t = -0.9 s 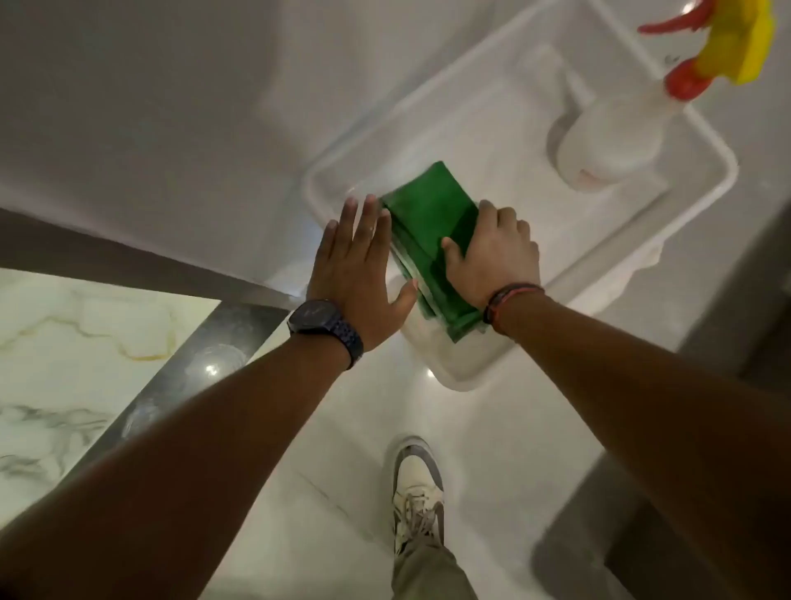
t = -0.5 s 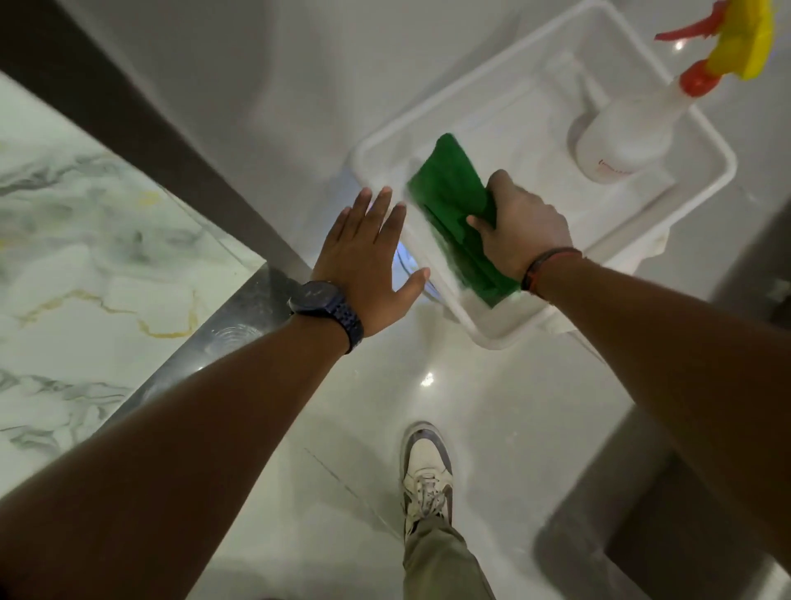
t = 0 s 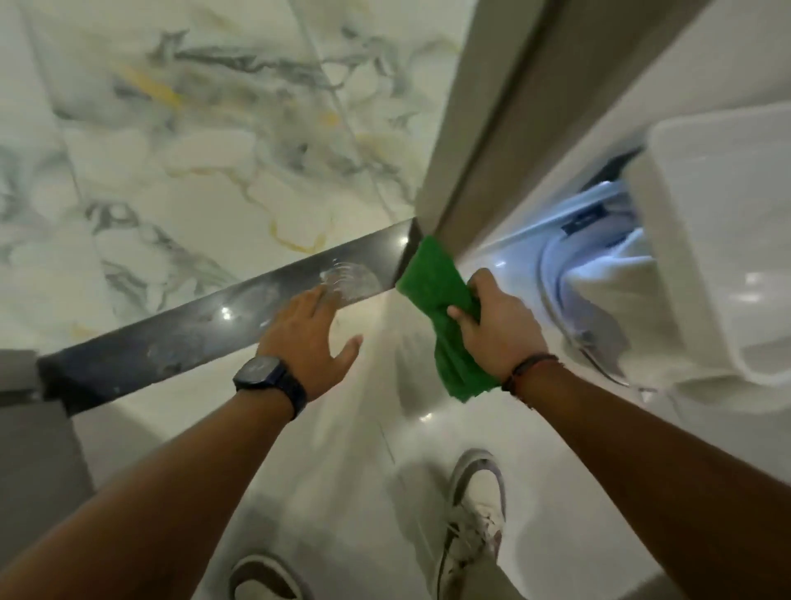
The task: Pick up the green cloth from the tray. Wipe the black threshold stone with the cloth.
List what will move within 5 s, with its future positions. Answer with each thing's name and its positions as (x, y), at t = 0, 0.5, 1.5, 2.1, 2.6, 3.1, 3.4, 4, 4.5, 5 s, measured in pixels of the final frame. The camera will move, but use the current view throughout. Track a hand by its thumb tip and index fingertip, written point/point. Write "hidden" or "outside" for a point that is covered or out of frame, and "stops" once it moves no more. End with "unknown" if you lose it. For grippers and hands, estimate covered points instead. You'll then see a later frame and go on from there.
green cloth: (445, 319) (383, 314) (353, 298) (378, 283) (322, 301) (353, 295) (328, 290) (289, 325) (276, 299) (253, 338)
left hand: (358, 335)/(336, 292) (291, 341)/(254, 317) (282, 334)/(246, 313) (263, 347)/(225, 331) (263, 348)/(222, 332) (224, 368)/(181, 357) (206, 373)/(158, 369) (203, 376)/(156, 373) (180, 389)/(130, 389) (173, 395)/(125, 395)
right hand: (450, 305)/(469, 301) (373, 303)/(389, 270) (328, 303)/(320, 276) (359, 276)/(359, 251) (298, 303)/(286, 280) (339, 295)/(327, 275) (308, 288)/(303, 263) (283, 336)/(263, 324) (259, 306)/(248, 277) (255, 351)/(224, 344)

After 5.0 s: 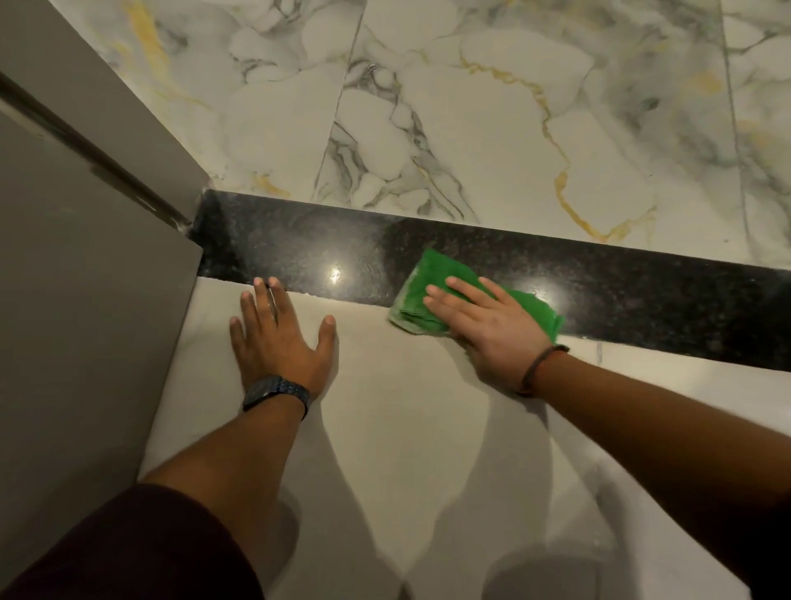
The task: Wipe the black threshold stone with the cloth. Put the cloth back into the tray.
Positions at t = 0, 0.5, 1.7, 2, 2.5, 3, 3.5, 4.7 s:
green cloth: (472, 309) (433, 253) (355, 270) (339, 249) (311, 265) (464, 281) (720, 361) outside
left hand: (324, 320)/(271, 284) (288, 322)/(235, 289) (287, 320)/(227, 290) (296, 321)/(230, 291) (301, 326)/(232, 294) (361, 330)/(287, 298) (430, 346)/(355, 306) outside
right hand: (459, 329)/(429, 295) (410, 260)/(403, 208) (340, 296)/(308, 263) (328, 261)/(301, 213) (300, 293)/(264, 259) (457, 304)/(425, 266) (683, 358)/(684, 319) outside

